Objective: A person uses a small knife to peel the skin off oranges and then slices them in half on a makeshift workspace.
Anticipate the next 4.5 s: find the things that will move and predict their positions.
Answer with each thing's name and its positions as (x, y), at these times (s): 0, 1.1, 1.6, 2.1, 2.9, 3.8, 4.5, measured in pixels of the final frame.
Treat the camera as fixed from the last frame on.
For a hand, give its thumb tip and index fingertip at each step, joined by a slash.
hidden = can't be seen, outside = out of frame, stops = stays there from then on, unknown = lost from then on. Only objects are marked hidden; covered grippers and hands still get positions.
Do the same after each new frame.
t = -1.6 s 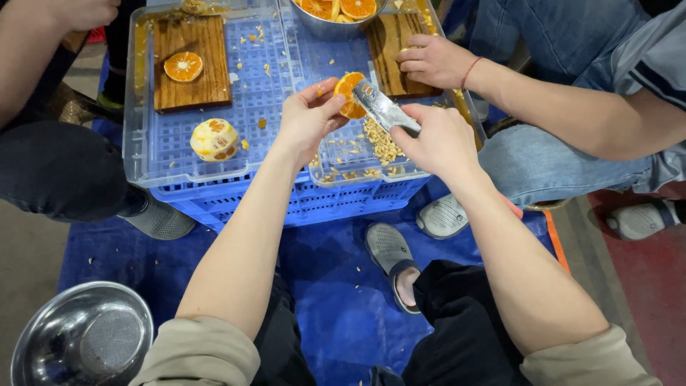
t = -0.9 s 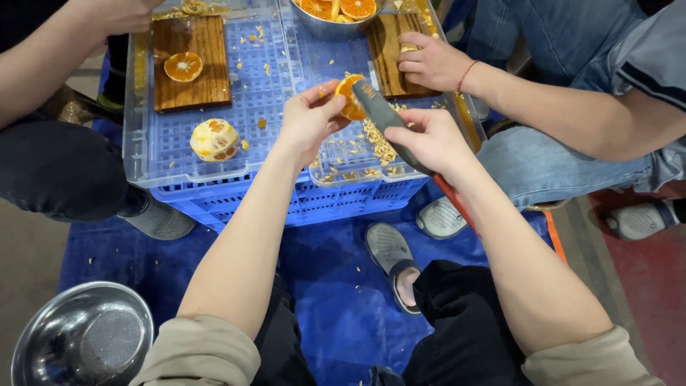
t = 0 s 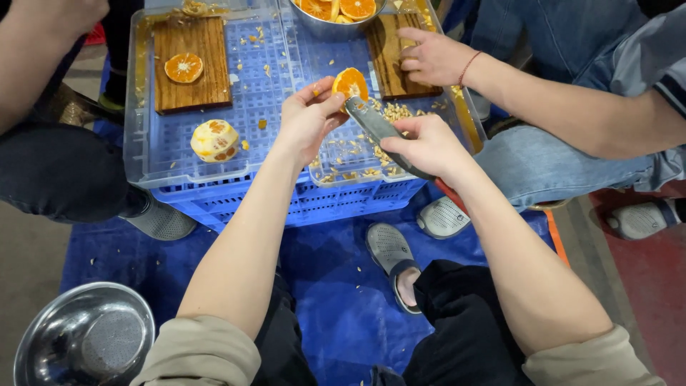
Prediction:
knife with red handle: (405, 159) (403, 144) (400, 144) (405, 143) (371, 146) (422, 158) (421, 144)
round orange slice: (350, 88) (332, 90) (355, 16) (361, 12) stops
left hand: (344, 92)/(334, 81) (314, 94)/(309, 89) (339, 26)/(331, 16) (325, 19)/(313, 7) (336, 107)/(325, 95) (339, 101)/(333, 94) (244, 150)/(228, 120)
right hand: (377, 143)/(381, 133) (397, 144)/(402, 133) (395, 146)/(402, 151) (407, 145)/(408, 151) (377, 142)/(370, 141) (400, 134)/(408, 115) (422, 110)/(422, 100)

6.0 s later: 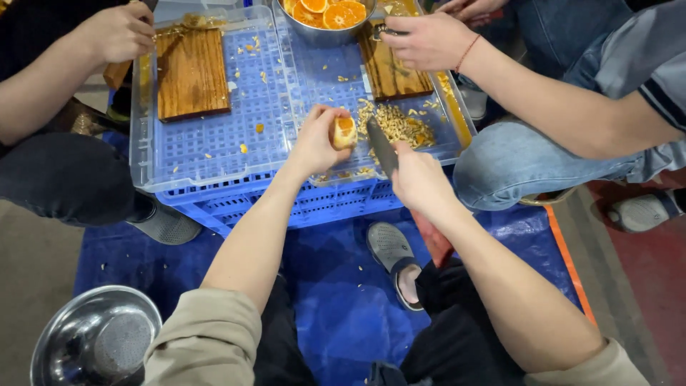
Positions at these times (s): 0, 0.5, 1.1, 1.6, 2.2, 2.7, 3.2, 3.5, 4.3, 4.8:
knife with red handle: (393, 169) (383, 160) (365, 155) (357, 151) (355, 153) (393, 175) (363, 159) (355, 155) (352, 155) (349, 151)
left hand: (349, 153)/(346, 116) (342, 141)/(333, 110) (346, 138)/(329, 109) (342, 141)/(331, 110) (343, 136)/(326, 106) (337, 136)/(324, 112) stops
right hand: (398, 172)/(396, 150) (379, 172)/(379, 146) (369, 179)/(367, 142) (365, 189)/(362, 150) (361, 187)/(358, 151) (393, 186)/(390, 153) (365, 178)/(361, 139) (361, 185)/(357, 146) (358, 183)/(356, 146) (357, 189)/(355, 149)

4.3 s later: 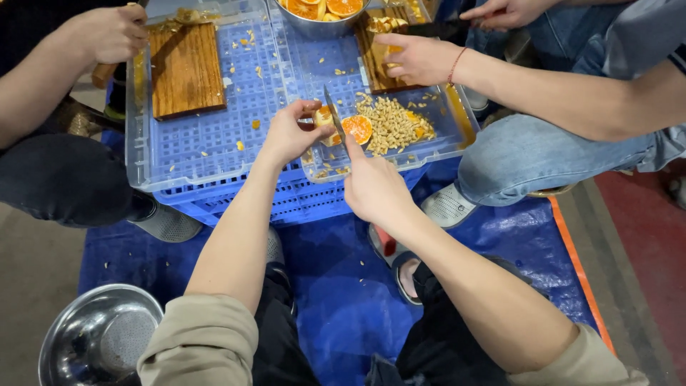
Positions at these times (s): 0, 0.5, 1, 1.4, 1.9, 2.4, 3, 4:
knife with red handle: (346, 149) (343, 145) (351, 160) (340, 138) (344, 148) (344, 155) (380, 166) (346, 150)
right hand: (352, 178)/(350, 140) (352, 184)/(349, 143) (361, 189)/(363, 172) (349, 165)/(351, 155) (348, 175)/(351, 169) (346, 185)/(354, 178) (375, 177)/(386, 173) (348, 167)/(354, 159)

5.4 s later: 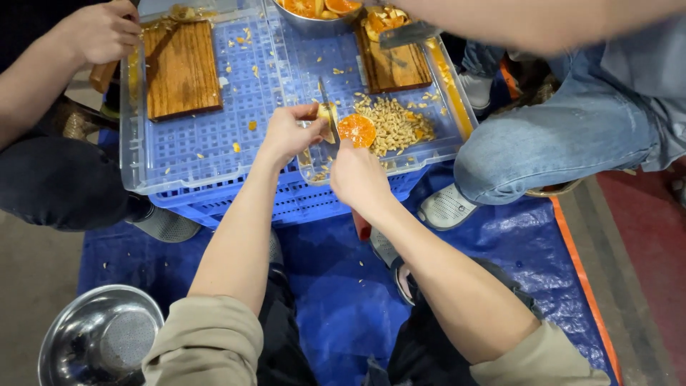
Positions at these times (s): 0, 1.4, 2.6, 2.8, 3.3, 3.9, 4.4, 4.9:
knife with red handle: (339, 145) (342, 141) (349, 154) (352, 157) (355, 153) (349, 150) (349, 156) (347, 145)
left hand: (328, 119)/(318, 104) (333, 116)/(325, 106) (331, 109)/(323, 105) (335, 113)/(327, 109) (340, 111)/(327, 113) (327, 105)/(316, 106) (337, 112)/(323, 112) (342, 116)/(330, 116)
right hand: (343, 161)/(346, 156) (338, 152)/(348, 148) (350, 172)/(361, 165) (350, 174)/(361, 168) (359, 173)/(366, 166) (351, 168)/(358, 155) (350, 180)/(359, 173) (347, 161)/(354, 154)

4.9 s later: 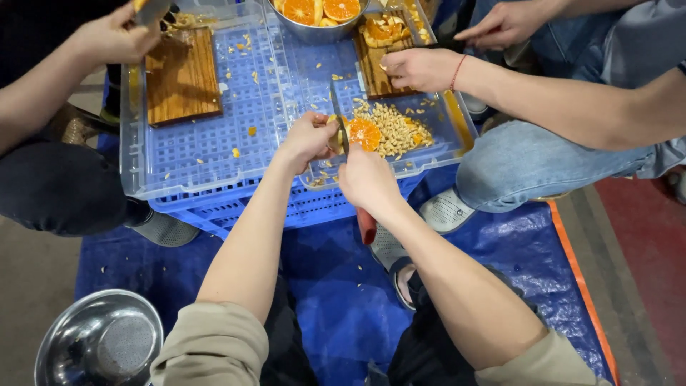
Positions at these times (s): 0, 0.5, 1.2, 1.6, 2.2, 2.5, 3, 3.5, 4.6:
knife with red handle: (346, 150) (351, 167) (345, 152) (343, 157) (344, 159) (341, 153) (342, 160) stops
right hand: (345, 166)/(353, 159) (345, 188)/(359, 183) (344, 172)/(354, 160) (342, 184)/(353, 169) (346, 186)/(356, 171) (341, 176)/(349, 161) (344, 187)/(353, 174) (346, 183)/(352, 167) (343, 178)/(354, 165)

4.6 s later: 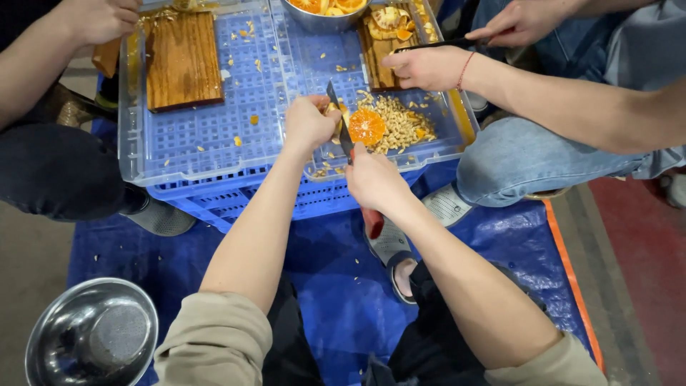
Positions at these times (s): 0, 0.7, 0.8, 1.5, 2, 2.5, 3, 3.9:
knife with red handle: (349, 151) (357, 154) (356, 155) (348, 147) (345, 148) (354, 170) (363, 180) (380, 161)
peeled orange: (337, 119) (336, 118) (338, 119) (338, 119) (337, 119) (332, 118) (326, 128) (328, 128)
left hand: (339, 114)/(331, 103) (344, 118)/(332, 102) (344, 118)/(333, 104) (344, 118)/(333, 104) (346, 122)/(335, 107) (338, 117)/(329, 107) (328, 122)/(322, 113) (326, 137)/(329, 119)
right hand: (347, 169)/(358, 157) (351, 167)/(360, 161) (349, 171)/(360, 163) (345, 160)/(354, 153) (343, 165)/(352, 156) (356, 191)/(366, 184) (364, 194)/(370, 181) (381, 170)/(383, 178)

